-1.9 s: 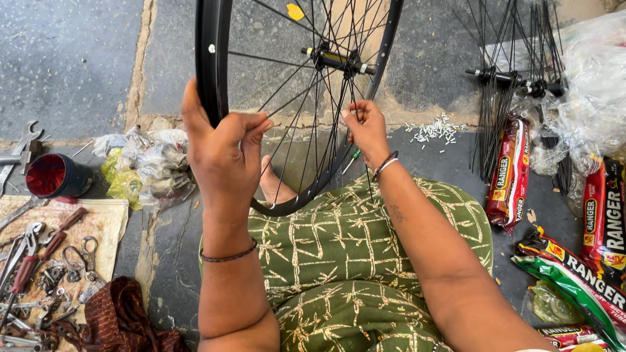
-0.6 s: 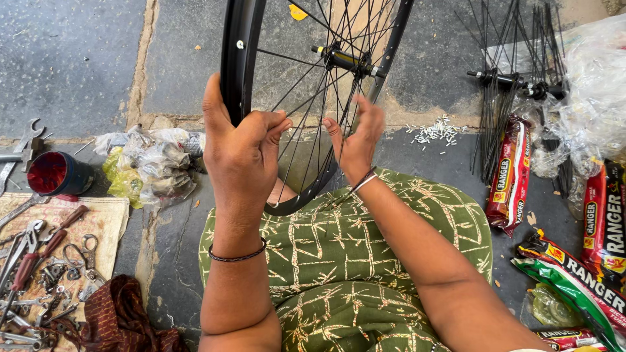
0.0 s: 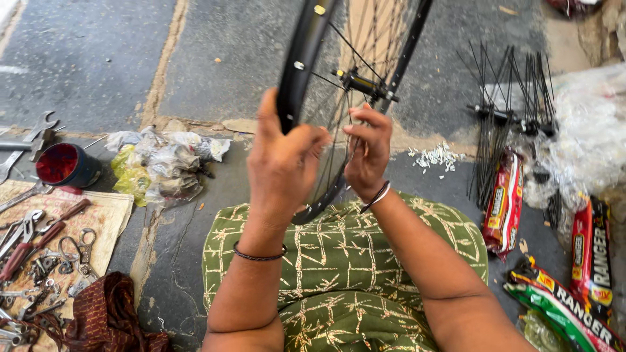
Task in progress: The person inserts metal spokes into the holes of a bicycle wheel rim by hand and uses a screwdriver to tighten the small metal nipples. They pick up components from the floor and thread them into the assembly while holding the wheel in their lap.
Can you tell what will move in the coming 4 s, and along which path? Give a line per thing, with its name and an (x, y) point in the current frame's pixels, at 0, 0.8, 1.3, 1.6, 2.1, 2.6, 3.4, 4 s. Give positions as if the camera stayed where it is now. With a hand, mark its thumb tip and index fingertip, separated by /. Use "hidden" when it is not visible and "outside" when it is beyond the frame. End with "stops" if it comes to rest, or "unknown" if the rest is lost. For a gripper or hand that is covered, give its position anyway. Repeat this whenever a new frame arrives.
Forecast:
black spoked bicycle wheel: (350, 88) (334, 90) (328, 99) (328, 97) (357, 71) (349, 65) (343, 88) (338, 87)
left hand: (329, 139)/(320, 128) (295, 137)/(307, 116) (297, 146)/(316, 123) (296, 149)/(314, 126) (294, 163)/(307, 145) (298, 173)/(310, 152) (329, 155)/(340, 135) (328, 154)/(338, 144)
right hand: (351, 132)/(344, 129) (326, 122)/(322, 111) (309, 189)/(306, 168) (399, 129)/(397, 115) (408, 142)/(410, 140) (415, 131)/(417, 130) (333, 171)/(310, 167) (320, 157)/(288, 135)

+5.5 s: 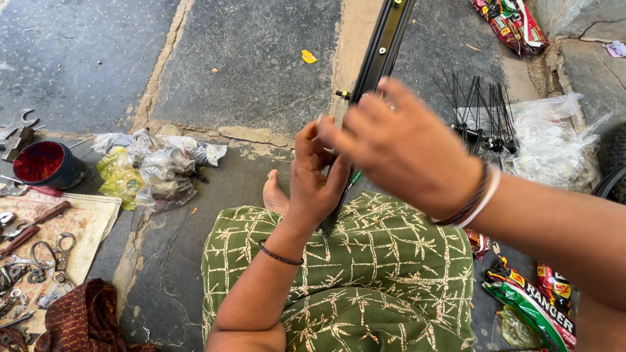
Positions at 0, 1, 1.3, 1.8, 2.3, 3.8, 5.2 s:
black spoked bicycle wheel: (367, 88) (374, 97) (373, 96) (379, 95) (373, 90) (370, 91) (369, 93)
left hand: (346, 152)/(332, 128) (350, 152)/(347, 141) (348, 149)/(344, 140) (346, 153)/(347, 141) (342, 146)/(348, 136) (336, 146)/(338, 126) (327, 148)/(317, 129)
right hand: (350, 142)/(329, 117) (352, 145)/(350, 139) (350, 141)/(353, 134) (349, 143)/(352, 140) (352, 147)/(342, 135) stops

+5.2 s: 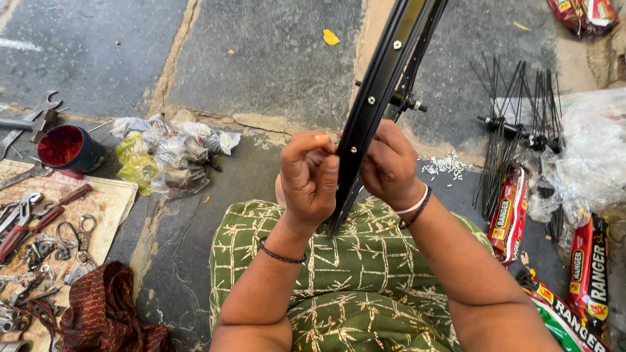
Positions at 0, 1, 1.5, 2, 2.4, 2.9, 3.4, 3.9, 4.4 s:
black spoked bicycle wheel: (384, 93) (372, 94) (379, 90) (388, 90) (378, 78) (413, 76) (428, 72) (415, 83) (416, 89)
small silver spoke nipple: (353, 150) (352, 151) (357, 146) (366, 129) (349, 112) (384, 137) (405, 123) (406, 116) (412, 116)
left hand: (332, 155)/(322, 133) (344, 186)/(351, 167) (346, 181)/(355, 164) (351, 171)/(365, 156) (350, 154)/(362, 144) (372, 169)/(379, 149) (378, 169)/(386, 150) (383, 167)/(391, 148) (385, 168)/(392, 150)
right hand: (355, 143)/(353, 138) (362, 100)/(378, 100) (374, 94)/(376, 93) (453, 103)/(475, 89) (432, 154)/(435, 153) (419, 151)/(421, 149) (428, 125)/(430, 125) (404, 174)/(404, 158) (396, 180)/(362, 140)

